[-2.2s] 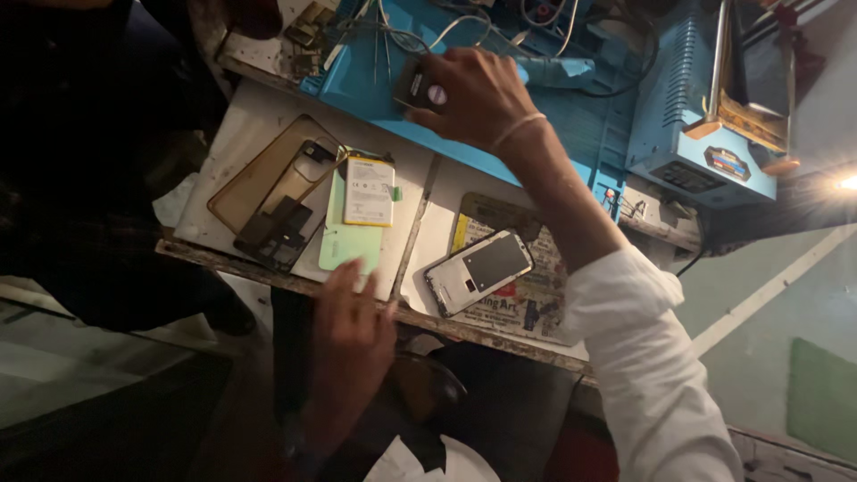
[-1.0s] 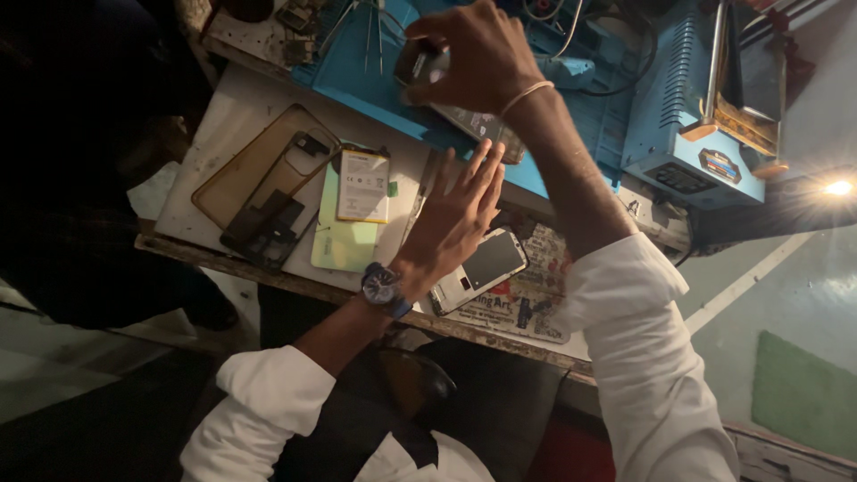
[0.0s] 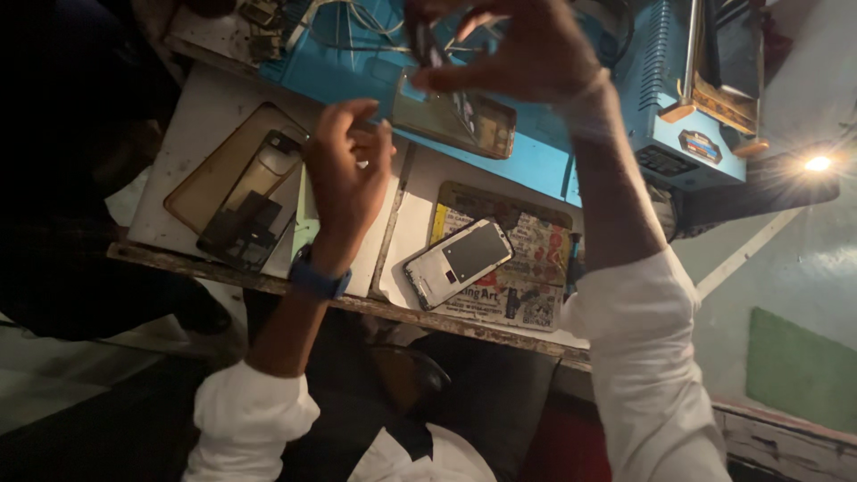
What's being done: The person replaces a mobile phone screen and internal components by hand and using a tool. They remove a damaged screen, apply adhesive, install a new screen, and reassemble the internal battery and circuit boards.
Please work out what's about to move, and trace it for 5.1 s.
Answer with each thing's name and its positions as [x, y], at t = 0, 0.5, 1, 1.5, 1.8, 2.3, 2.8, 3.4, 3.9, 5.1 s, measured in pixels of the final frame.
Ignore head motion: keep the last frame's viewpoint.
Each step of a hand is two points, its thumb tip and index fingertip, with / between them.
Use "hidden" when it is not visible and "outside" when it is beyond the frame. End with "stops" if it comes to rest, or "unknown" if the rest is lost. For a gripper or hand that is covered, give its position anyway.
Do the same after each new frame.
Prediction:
replacement phone screen with yellow back: [445, 78] [595, 189] [471, 272] [434, 293] [424, 297] [424, 308] [441, 311] [444, 340] [429, 288] [366, 281]
clear protective film: hidden hidden hidden hidden hidden hidden [437, 336] [483, 303] hidden hidden
left hand: [386, 119]/[381, 105] [436, 222]/[488, 209] [463, 245]/[501, 224] [403, 240]/[494, 264] [382, 248]/[473, 243] [393, 257]/[464, 237] [394, 263]/[466, 248] [402, 275]/[483, 305] [390, 240]/[461, 235] [438, 317]/[447, 285]
right hand: [427, 90]/[425, 20] [657, 218]/[717, 143] [464, 361]/[545, 324] [474, 363]/[463, 353] [463, 354]/[455, 345] [458, 351]/[447, 341] [449, 341]/[455, 343] [513, 300]/[524, 300] [593, 330]/[606, 336] [441, 333]/[427, 320]

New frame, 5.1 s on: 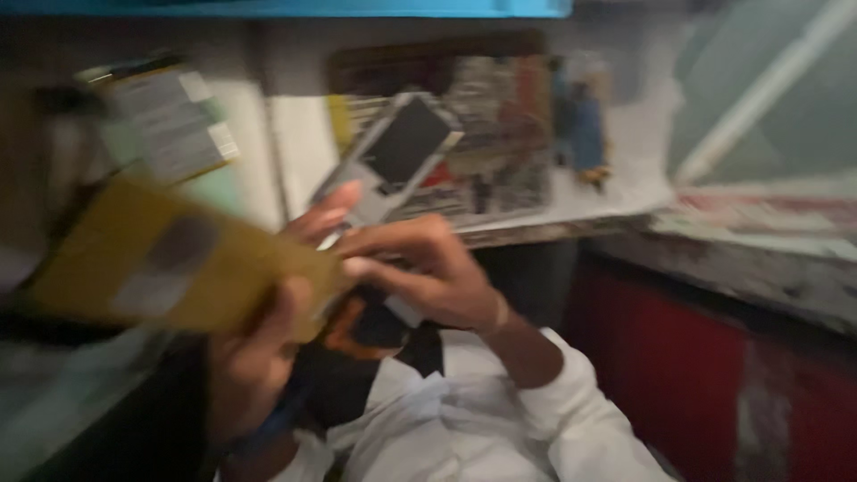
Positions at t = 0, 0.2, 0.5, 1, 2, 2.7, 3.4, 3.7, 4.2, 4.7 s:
replacement phone screen with yellow back: [188, 264] [210, 278] [208, 284] [141, 345] [218, 333] [251, 281] [259, 272] [273, 279] [273, 349] [285, 334]
left hand: [298, 280]/[325, 213] [251, 270]/[287, 221] [272, 272]/[282, 214] [283, 324]/[209, 253] [342, 328]/[268, 257] [373, 285]/[308, 207] [372, 282]/[306, 203] [393, 295]/[337, 212] [416, 310]/[407, 263] [419, 308]/[398, 223]
right hand: [352, 271]/[334, 258] [390, 258]/[378, 241] [527, 215]/[529, 204] [499, 176]/[502, 161] [581, 177]/[607, 149] [456, 160]/[472, 119] [595, 163]/[620, 126] [565, 185]/[572, 170] [441, 286]/[434, 274] [440, 287]/[445, 272]

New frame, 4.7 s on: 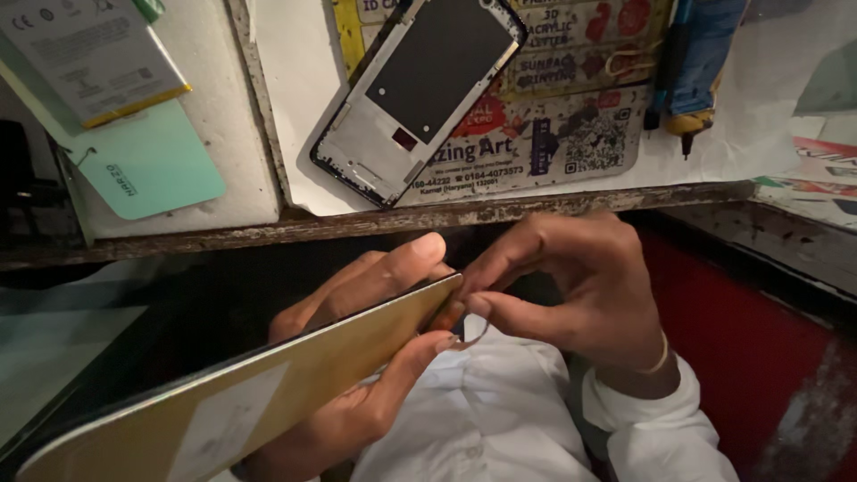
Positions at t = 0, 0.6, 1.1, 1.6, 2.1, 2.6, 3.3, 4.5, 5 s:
replacement phone screen with yellow back: [261, 388] [249, 380] [323, 387] [378, 376] [380, 374] [365, 367] [344, 359] [363, 357] [333, 345]
left hand: [451, 340]/[430, 232] [442, 333]/[407, 239] [454, 329]/[401, 242] [448, 317]/[424, 271] [447, 315]/[422, 264] [453, 307]/[434, 251] [434, 287]/[413, 235] [442, 288]/[422, 233] [427, 264]/[398, 206]
right hand: [478, 302]/[486, 282] [489, 304]/[522, 265] [470, 326]/[482, 300] [465, 323]/[480, 295] [457, 320]/[471, 295] [466, 284]/[480, 273] [457, 286]/[475, 274] [458, 269]/[470, 252] [459, 278]/[468, 276]

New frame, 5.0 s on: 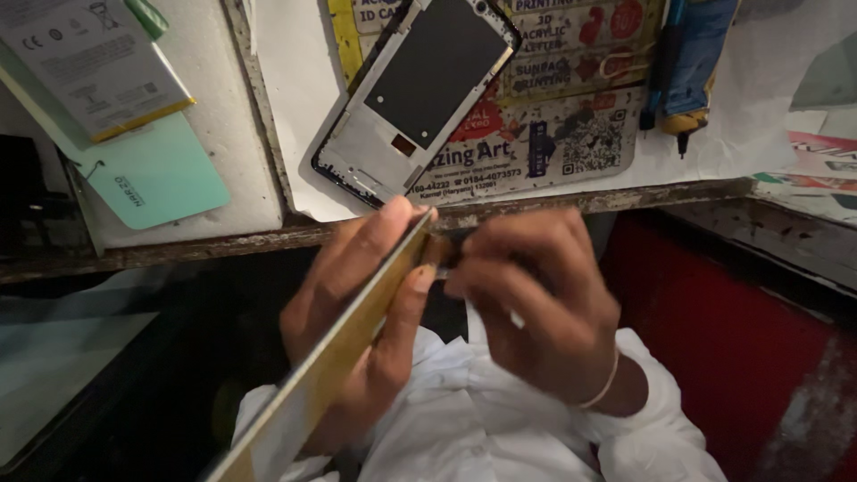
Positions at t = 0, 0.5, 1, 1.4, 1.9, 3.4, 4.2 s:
replacement phone screen with yellow back: [332, 348] [218, 358] [253, 395] [269, 411] [271, 395] [286, 290] [309, 240]
left hand: [423, 267]/[393, 209] [332, 333]/[371, 221] [380, 398]/[421, 263] [384, 390]/[414, 263] [370, 351]/[388, 235] [414, 295]/[395, 260] [397, 278]/[378, 244]
right hand: [456, 279]/[465, 278] [493, 302]/[490, 278] [466, 294]/[468, 287] [463, 308]/[459, 286] [433, 279]/[438, 254] [454, 245]/[455, 239] [450, 264]/[459, 234]

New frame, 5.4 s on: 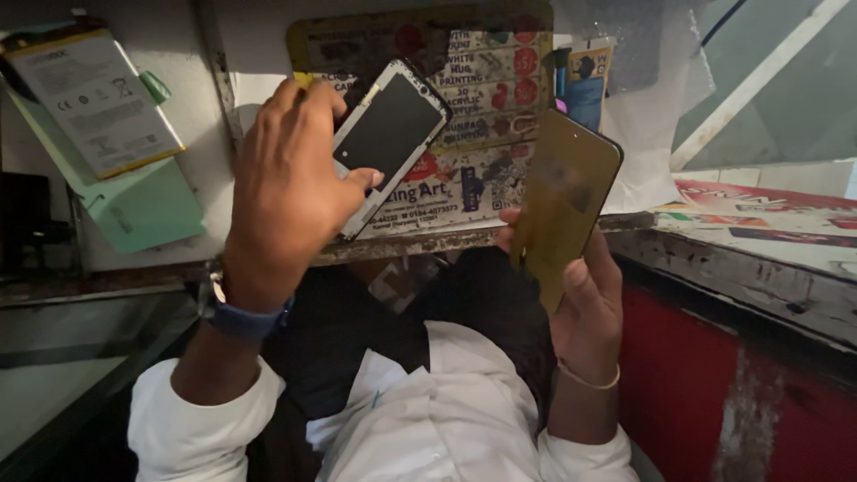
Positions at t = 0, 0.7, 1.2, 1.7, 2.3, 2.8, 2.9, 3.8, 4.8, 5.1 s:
replacement phone screen with yellow back: [562, 208] [517, 193] [464, 167] [433, 155] [434, 169] [392, 201] [378, 205] [359, 215] [350, 208] [349, 211]
silver and black phone frame: [378, 147] [351, 137] [339, 144] [318, 145] [343, 168] [302, 196] [294, 201] [324, 222] stops
left hand: [375, 173]/[338, 113] [366, 155]/[358, 146] [366, 169]/[348, 154] [366, 183]/[348, 136] [393, 250]/[346, 147] [374, 288]/[335, 149] [371, 292]/[329, 146] [380, 309]/[346, 175] [360, 298]/[331, 140] [349, 298]/[324, 130]
right hand: [578, 261]/[556, 197] [499, 270]/[542, 183] [450, 244]/[504, 158] [429, 234]/[478, 147] [426, 266]/[489, 152] [397, 290]/[443, 158] [393, 292]/[437, 172] [380, 302]/[407, 184] [373, 293]/[374, 202] [380, 286]/[371, 210]

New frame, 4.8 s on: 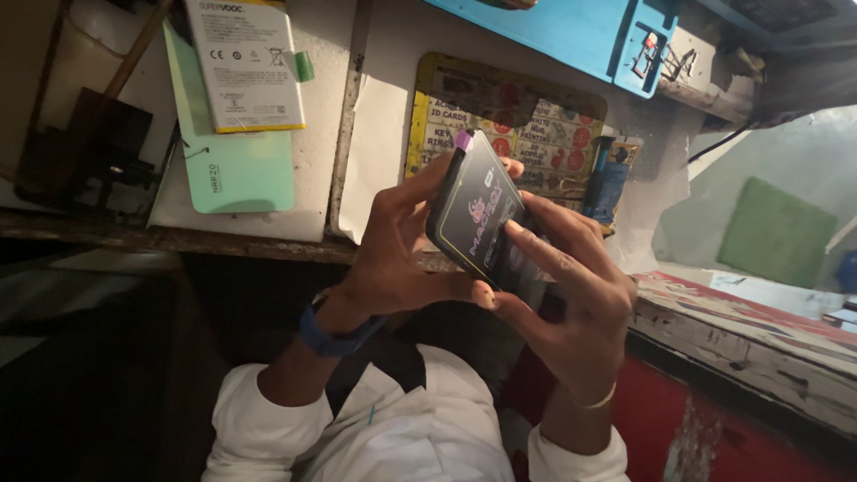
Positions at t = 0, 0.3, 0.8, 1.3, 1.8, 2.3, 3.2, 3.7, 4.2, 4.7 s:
replacement phone screen with yellow back: [489, 225] [488, 227] [459, 204] [464, 220] [461, 204] [448, 220] [477, 226] [470, 202] [463, 193] [480, 197]
silver and black phone frame: [481, 228] [481, 230] [456, 207] [462, 222] [459, 207] [446, 222] [474, 228] [469, 210] [463, 202] [479, 206]
left hand: [492, 304]/[491, 166] [484, 303]/[489, 157] [418, 208]/[451, 124] [405, 190]/[469, 148] [424, 252]/[425, 117] [374, 190]/[422, 151] [499, 293]/[493, 166] [448, 197]/[464, 162] [447, 201]/[460, 158] [449, 193]/[454, 169]
right hand: [476, 304]/[512, 225] [479, 298]/[508, 231] [569, 287]/[577, 236] [518, 276]/[541, 256] [545, 359]/[573, 241] [532, 289]/[538, 268] [498, 257]/[483, 229] [491, 233]/[500, 210] [486, 225]/[496, 196] [495, 228]/[504, 200]

